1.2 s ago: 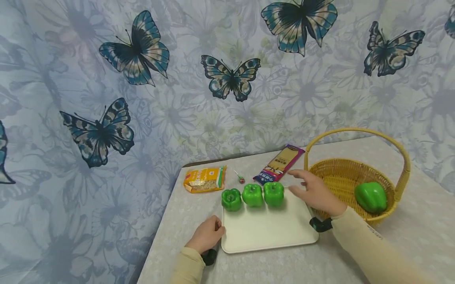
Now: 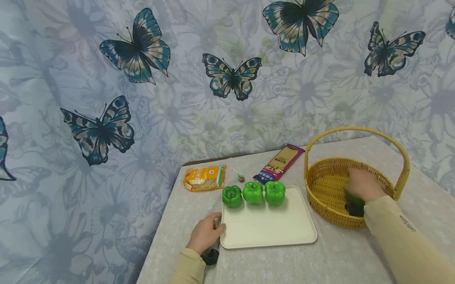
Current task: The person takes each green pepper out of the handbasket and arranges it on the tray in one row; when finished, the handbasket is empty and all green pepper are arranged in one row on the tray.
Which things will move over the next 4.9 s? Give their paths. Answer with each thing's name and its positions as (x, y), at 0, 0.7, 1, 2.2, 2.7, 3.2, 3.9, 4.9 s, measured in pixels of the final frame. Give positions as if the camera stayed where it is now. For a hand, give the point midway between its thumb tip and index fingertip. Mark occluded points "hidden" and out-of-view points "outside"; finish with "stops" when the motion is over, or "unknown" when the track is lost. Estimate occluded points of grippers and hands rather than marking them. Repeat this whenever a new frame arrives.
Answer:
green bell pepper: (355, 194) (337, 177) (333, 179) (328, 180) (327, 180) (327, 178) (302, 181) hidden
right hand: (340, 177) (330, 165) (325, 170) (319, 172) (317, 173) (317, 169) (297, 176) unknown

